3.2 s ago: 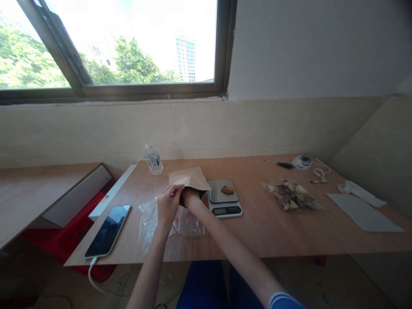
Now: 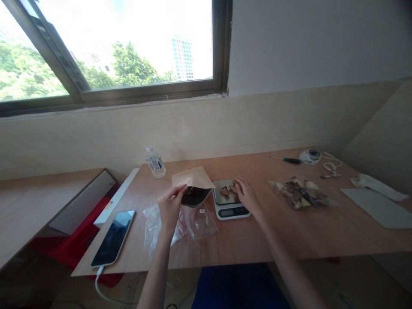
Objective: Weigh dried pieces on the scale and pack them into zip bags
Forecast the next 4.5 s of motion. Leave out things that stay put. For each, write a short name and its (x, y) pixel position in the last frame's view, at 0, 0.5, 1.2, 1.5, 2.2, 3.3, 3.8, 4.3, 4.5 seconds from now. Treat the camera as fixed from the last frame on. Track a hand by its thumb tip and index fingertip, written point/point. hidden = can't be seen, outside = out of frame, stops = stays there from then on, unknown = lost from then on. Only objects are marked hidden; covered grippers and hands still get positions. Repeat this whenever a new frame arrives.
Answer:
pale dried slices: hidden hidden hidden (200, 209) (222, 198) stops
left hand: (185, 189)/(186, 186) (187, 186)/(187, 183) (190, 191)/(190, 188) (189, 189)/(189, 187) (189, 187)/(189, 184) (193, 193)/(194, 189) (193, 194)/(193, 190) (188, 191)/(188, 188) (188, 191)/(189, 188)
right hand: (237, 185)/(232, 180) (226, 193)/(217, 190) (191, 193)/(186, 192) (200, 210)/(198, 204) (221, 202)/(220, 197) (197, 197)/(192, 193) (195, 202)/(188, 193) (233, 201)/(235, 191) (238, 199)/(238, 191)

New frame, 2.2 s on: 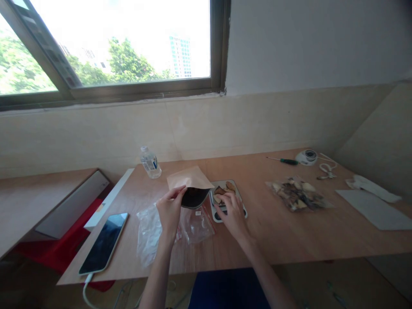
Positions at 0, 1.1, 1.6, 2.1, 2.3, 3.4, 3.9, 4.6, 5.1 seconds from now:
clear zip bag with red seal: (197, 225) (197, 225) (197, 225) (197, 225) (197, 225) (197, 225) (197, 225) (201, 216) (212, 212)
left hand: (185, 189)/(185, 186) (189, 195)/(189, 191) (189, 196)/(189, 192) (183, 193)/(183, 189) (184, 193)/(185, 190) (185, 192)/(184, 189) (172, 195)/(174, 192) (202, 226)/(206, 215) (219, 257)/(226, 243)
right hand: (218, 203)/(217, 198) (193, 199)/(188, 194) (191, 204)/(184, 195) (230, 202)/(232, 193) (235, 200)/(236, 192) (263, 207)/(257, 202) (257, 209)/(252, 206) (252, 216)/(245, 215) (223, 225)/(216, 226)

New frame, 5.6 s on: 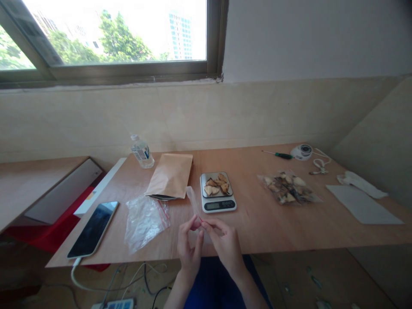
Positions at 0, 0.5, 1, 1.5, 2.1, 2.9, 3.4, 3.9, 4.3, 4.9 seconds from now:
clear zip bag with red seal: (194, 211) (206, 217) (198, 204) (203, 193) (201, 195) (197, 195) stops
dark brown dried slice: (211, 182) (211, 182) (211, 182) (211, 182) (211, 182) hidden hidden (209, 181) (200, 188) hidden
pale dried slices: (212, 190) (212, 190) (212, 190) (212, 190) (212, 190) (212, 181) (197, 199) (198, 198) hidden hidden
left hand: (199, 232)/(194, 217) (197, 229)/(199, 228) (187, 207)/(188, 210) (194, 195)/(195, 199) (192, 197)/(194, 201) (187, 199)/(189, 203) (185, 200)/(187, 203) (183, 201)/(185, 204) (184, 199)/(186, 203) (178, 202)/(182, 207)
right hand: (203, 223)/(199, 223) (203, 223)/(208, 230) (233, 192)/(229, 197) (226, 191)/(225, 185) (223, 181)/(216, 177) (216, 188)/(214, 182) (209, 179)/(205, 174) (210, 182)/(206, 181) (209, 181)/(205, 171) (217, 185)/(216, 180)

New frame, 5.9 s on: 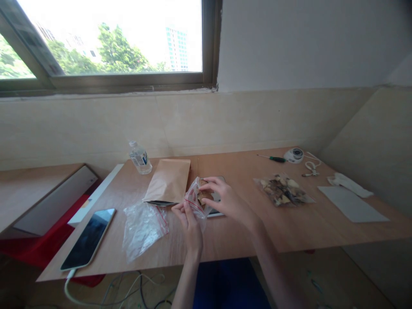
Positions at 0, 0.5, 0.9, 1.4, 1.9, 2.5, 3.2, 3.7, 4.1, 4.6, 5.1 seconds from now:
clear zip bag with red seal: (198, 199) (204, 202) (209, 213) (218, 210) (221, 213) (221, 216) (221, 216) (221, 218) stops
left hand: (185, 203)/(187, 206) (187, 201)/(188, 205) (197, 200)/(200, 206) (211, 205)/(214, 200) (202, 204)/(204, 204) (201, 206)/(202, 207) (202, 207)/(203, 207) (203, 209)/(204, 208) (205, 209)/(205, 209) (207, 210)/(207, 209) (207, 210)/(208, 211)
right hand: (204, 196)/(199, 192) (216, 188)/(207, 186) (219, 196)/(217, 196) (224, 202)/(223, 198) (239, 201)/(236, 202) (240, 203)/(238, 203) (239, 203)/(237, 202) (237, 205)/(236, 204) (239, 204)/(237, 204) (233, 206)/(230, 206) (236, 206)/(233, 205)

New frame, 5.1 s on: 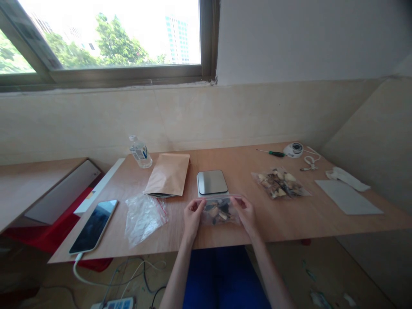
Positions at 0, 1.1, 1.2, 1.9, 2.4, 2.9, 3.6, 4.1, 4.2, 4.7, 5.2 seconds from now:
clear zip bag with red seal: (218, 210) (219, 212) (219, 211) (218, 214) (218, 214) (217, 214) (216, 214) (218, 214) (217, 213) (251, 198) (255, 192)
left hand: (205, 201)/(206, 203) (208, 203)/(208, 202) (208, 203)/(208, 202) (212, 205)/(212, 204) (212, 205)/(213, 203) (212, 205)/(212, 205) (214, 206)/(215, 206) (213, 203)/(215, 206) (208, 200)/(214, 205) (182, 193)/(191, 196) (159, 198)/(161, 184)
right hand: (232, 198)/(230, 197) (229, 200)/(228, 200) (229, 200)/(228, 200) (225, 203)/(223, 203) (223, 205)/(221, 204) (222, 205)/(221, 205) (218, 204)/(216, 205) (221, 201)/(219, 205) (222, 201)/(220, 201) (265, 189)/(263, 187) (247, 197)/(248, 188)

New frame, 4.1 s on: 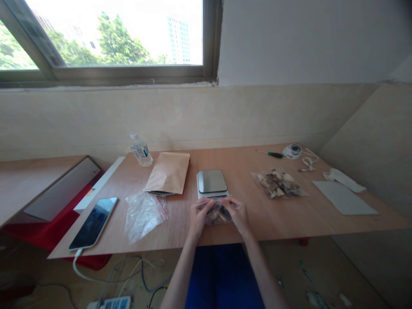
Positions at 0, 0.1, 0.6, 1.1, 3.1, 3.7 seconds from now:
brown kraft paper pouch: (169, 173) (169, 173) (169, 173) (169, 173) (178, 175) (177, 173)
clear zip bag with red seal: (218, 212) (217, 211) (250, 198) (254, 192) (251, 189) (251, 189)
left hand: (212, 201)/(215, 204) (208, 198)/(214, 204) (182, 191)/(191, 195) (159, 197)/(161, 183) (173, 183)/(176, 179) (174, 178)/(177, 176)
right hand: (221, 200)/(219, 204) (222, 200)/(219, 200) (264, 188)/(262, 187) (246, 197)/(247, 188) unknown

